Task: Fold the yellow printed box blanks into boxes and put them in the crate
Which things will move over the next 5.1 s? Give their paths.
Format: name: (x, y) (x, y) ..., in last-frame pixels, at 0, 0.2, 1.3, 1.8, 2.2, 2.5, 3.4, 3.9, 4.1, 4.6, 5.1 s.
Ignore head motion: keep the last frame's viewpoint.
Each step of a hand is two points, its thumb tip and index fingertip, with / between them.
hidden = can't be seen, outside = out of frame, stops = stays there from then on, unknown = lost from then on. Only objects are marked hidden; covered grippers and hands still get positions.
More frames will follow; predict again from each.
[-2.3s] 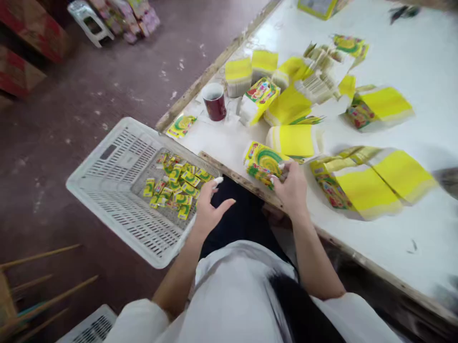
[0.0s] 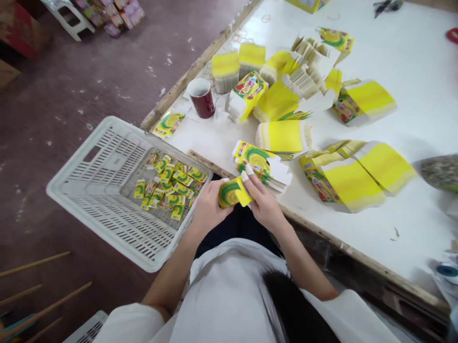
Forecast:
yellow printed box blank: (234, 193) (233, 191) (173, 186) hidden hidden hidden hidden hidden hidden hidden hidden
yellow printed box blank: (256, 158) (256, 158) (255, 157) (225, 190) (210, 193) (209, 197) (224, 190) (225, 191) (231, 198) (245, 192) (243, 200)
left hand: (231, 201)/(230, 183) (234, 203)/(229, 182) (188, 186)/(152, 180) (202, 204)/(218, 183) (199, 192)/(215, 189) (216, 190)/(213, 191) (215, 184)/(222, 191) (206, 184)/(209, 181) (201, 195)/(196, 167) (248, 207)/(236, 182) (251, 215)/(242, 186)
right hand: (245, 195)/(237, 176) (246, 196)/(235, 191) (266, 172)/(271, 168) (244, 199)/(250, 193) (221, 212)/(229, 196) (221, 215)/(220, 205) (235, 200)/(236, 201) (247, 200)/(237, 200) (255, 196)/(242, 199) (252, 189)/(246, 173) (246, 191)/(235, 178)

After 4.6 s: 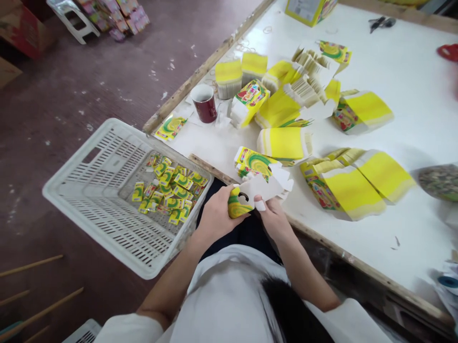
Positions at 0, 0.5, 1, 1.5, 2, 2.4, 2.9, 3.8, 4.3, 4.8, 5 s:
yellow printed box blank: (247, 198) (246, 206) (241, 204) (234, 202) (237, 200) (166, 188) hidden hidden hidden hidden hidden
yellow printed box blank: (258, 165) (258, 165) (258, 165) (258, 165) (258, 165) (258, 164) (258, 165) (206, 199) (229, 201) (236, 204) (242, 220)
left hand: (250, 214)/(238, 188) (253, 221)/(244, 192) (242, 217)/(239, 191) (233, 212)/(230, 191) (235, 213)/(232, 193) (180, 199)/(153, 182) (224, 204)/(217, 186) (179, 198)/(214, 191) (190, 194)/(208, 176) (244, 227)/(236, 195) (248, 232)/(247, 200)
right hand: (254, 195)/(248, 179) (249, 197)/(237, 184) (241, 211)/(236, 187) (246, 204)/(237, 188) (244, 210)/(240, 194) (270, 178)/(274, 170) (267, 179)/(275, 175) (221, 218)/(227, 208) (253, 204)/(248, 207) (252, 209)/(259, 186) (246, 209)/(237, 193)

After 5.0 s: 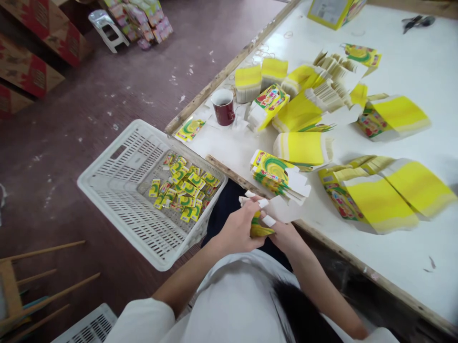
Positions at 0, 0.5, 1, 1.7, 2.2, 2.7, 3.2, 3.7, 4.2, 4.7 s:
yellow printed box blank: (259, 221) (259, 214) (264, 207) (256, 203) (196, 195) hidden hidden hidden hidden hidden
yellow printed box blank: (275, 169) (275, 169) (275, 169) (275, 169) (274, 166) (235, 197) (246, 191) (251, 206) (260, 192) (265, 203)
left hand: (263, 234)/(263, 202) (260, 230)/(260, 205) (264, 220)/(259, 197) (258, 214)/(255, 193) (208, 193)/(195, 182) (216, 197)/(248, 179) (233, 191)/(245, 185) (253, 232)/(243, 180) (263, 212)/(249, 181) (261, 218)/(259, 195)
right hand: (263, 210)/(254, 195) (264, 209)/(251, 191) (273, 204)/(271, 180) (258, 213)/(265, 187) (284, 183)/(287, 177) (251, 216)/(258, 208) (256, 205)/(257, 197) (272, 205)/(259, 210) (279, 199)/(286, 187) (274, 196)/(266, 191)

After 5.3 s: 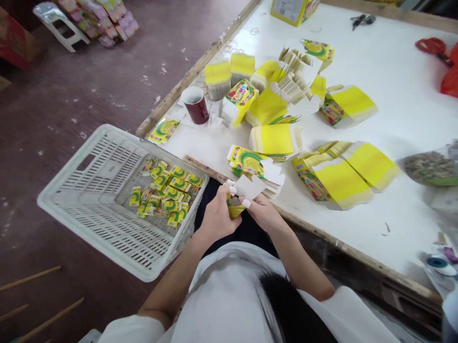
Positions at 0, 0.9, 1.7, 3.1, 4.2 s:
yellow printed box blank: (250, 162) (250, 162) (248, 161) (229, 197) (239, 199)
left hand: (237, 212)/(233, 191) (232, 210)/(227, 189) (201, 195)/(190, 185) (203, 211)/(208, 180) (240, 213)/(234, 193)
right hand: (238, 197)/(229, 186) (243, 205)/(233, 200) (260, 176)/(261, 170) (257, 194)/(246, 197) (245, 192)/(235, 188)

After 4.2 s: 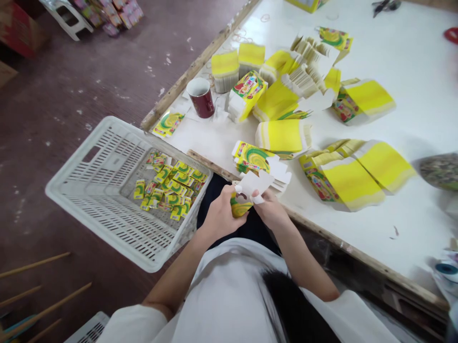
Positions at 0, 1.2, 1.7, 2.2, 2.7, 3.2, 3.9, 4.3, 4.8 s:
yellow printed box blank: (245, 196) (237, 196) (180, 176) hidden hidden hidden hidden hidden hidden
yellow printed box blank: (255, 158) (255, 158) (256, 158) (253, 162) (206, 198) (233, 192) (246, 193) (247, 199) (241, 194)
left hand: (244, 211)/(239, 190) (240, 206)/(234, 186) (188, 189)/(164, 175) (226, 204)/(221, 183) (188, 186)/(212, 190) (222, 190)/(226, 183) (247, 211)/(237, 181) (247, 211)/(243, 190) (238, 203)/(235, 182)
right hand: (251, 189)/(240, 185) (245, 205)/(239, 189) (267, 172)/(269, 166) (264, 179)/(265, 171) (224, 221)/(224, 207) (253, 195)/(248, 195) (253, 189)/(245, 180) (242, 194)/(237, 181) (249, 197)/(238, 179)

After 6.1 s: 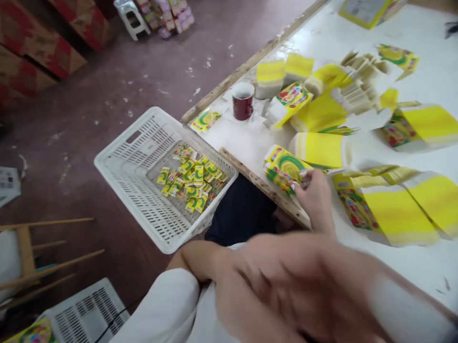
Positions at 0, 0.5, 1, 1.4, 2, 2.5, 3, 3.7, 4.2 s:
yellow printed box blank: (288, 166) (295, 165) (252, 186) (240, 189) (261, 194) (275, 200) (278, 202) (262, 199) (245, 184)
right hand: (292, 182)/(300, 177) (296, 183)/(308, 178) (267, 205)/(273, 199) (248, 214)/(256, 204) (283, 198)/(275, 200) (286, 200)/(280, 181) (287, 207)/(267, 188) (267, 205)/(258, 195) (269, 199)/(277, 179)

